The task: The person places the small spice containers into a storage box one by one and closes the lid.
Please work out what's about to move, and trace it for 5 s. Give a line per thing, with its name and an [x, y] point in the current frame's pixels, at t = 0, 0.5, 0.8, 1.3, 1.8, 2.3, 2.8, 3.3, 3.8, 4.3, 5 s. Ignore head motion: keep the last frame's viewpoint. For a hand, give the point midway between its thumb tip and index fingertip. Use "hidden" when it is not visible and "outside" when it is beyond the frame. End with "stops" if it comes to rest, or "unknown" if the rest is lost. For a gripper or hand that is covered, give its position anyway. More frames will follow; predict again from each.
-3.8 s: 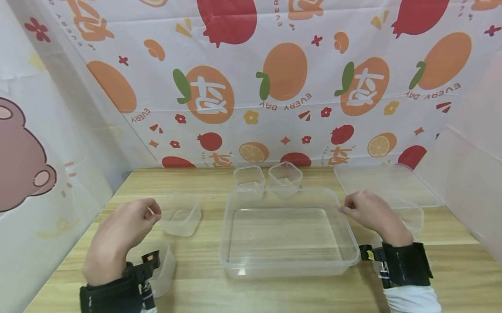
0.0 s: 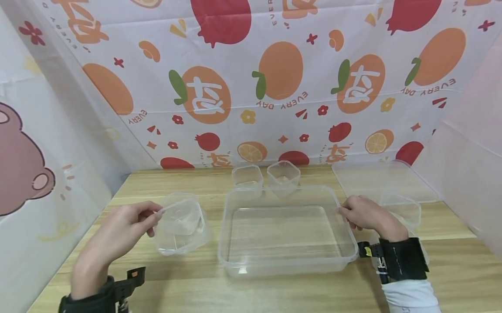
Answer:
small clear plastic container: [181, 228] [191, 214] [197, 209] [208, 206] [221, 206] [233, 202] [243, 196] [246, 198] [246, 200] [246, 203] [246, 206]
left hand: [149, 216] [156, 206] [160, 201] [170, 200] [184, 198] [197, 192] [207, 185] [211, 188] [213, 189] [214, 192] [217, 196]

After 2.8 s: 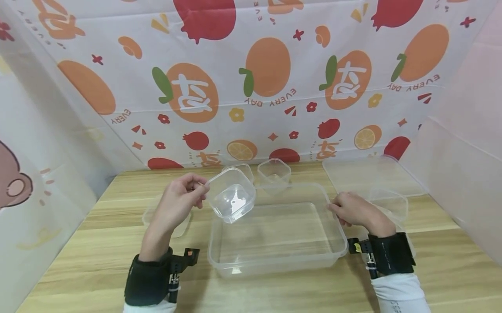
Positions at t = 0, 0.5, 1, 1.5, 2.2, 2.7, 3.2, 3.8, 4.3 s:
small clear plastic container: [231, 196] [235, 198] [235, 200] [235, 203] [236, 206] stops
left hand: [195, 186] [199, 188] [201, 190] [202, 192] [206, 196] [205, 198] stops

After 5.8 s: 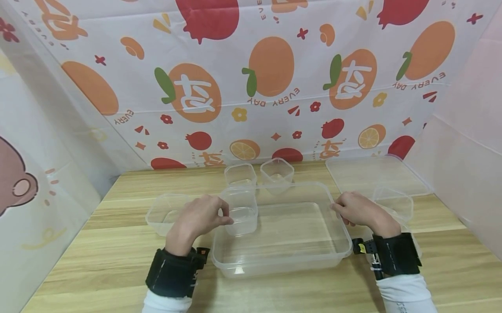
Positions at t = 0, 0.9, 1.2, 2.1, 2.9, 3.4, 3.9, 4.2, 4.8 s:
left hand: [217, 224] [213, 221] [213, 222] [214, 221] [182, 202] [169, 204] [150, 205] [139, 211] [138, 219]

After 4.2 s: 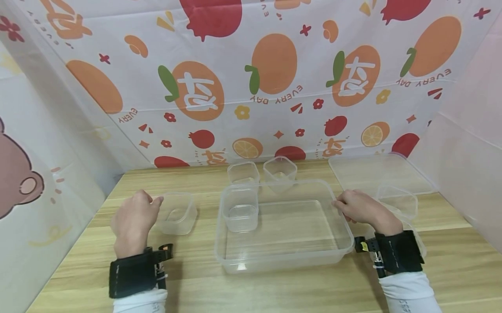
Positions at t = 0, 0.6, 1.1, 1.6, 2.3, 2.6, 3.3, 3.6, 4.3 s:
small clear plastic container: [176, 214] [176, 213] [178, 213] [180, 213] [182, 207] [182, 203] [181, 196] [181, 193] [183, 190]
left hand: [142, 209] [142, 216] [143, 215] [144, 214] [143, 210] [142, 207] [143, 202] [142, 201] [143, 198]

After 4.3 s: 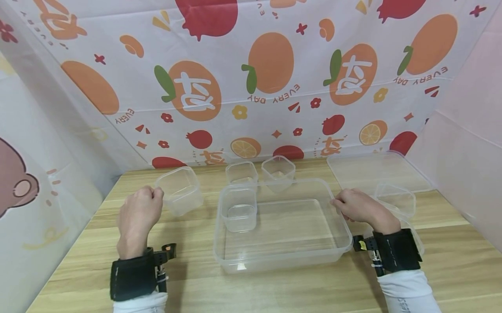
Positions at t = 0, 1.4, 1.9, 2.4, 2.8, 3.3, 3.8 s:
small clear plastic container: [180, 190] [185, 184] [189, 181] [193, 178] [198, 178] [205, 178] [222, 181]
left hand: [140, 199] [144, 191] [146, 189] [151, 186] [156, 185] [164, 184] [184, 185]

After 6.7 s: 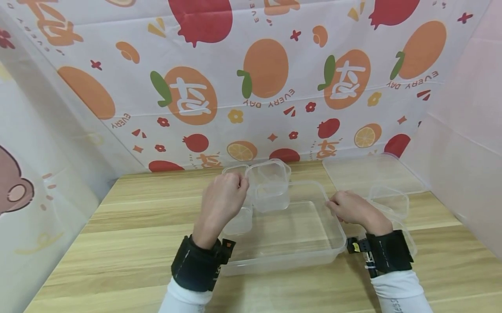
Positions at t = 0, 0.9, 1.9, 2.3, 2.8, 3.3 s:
small clear plastic container: [268, 186] [270, 194] [270, 200] [270, 202] stops
left hand: [228, 188] [233, 194] [234, 197] [233, 199] stops

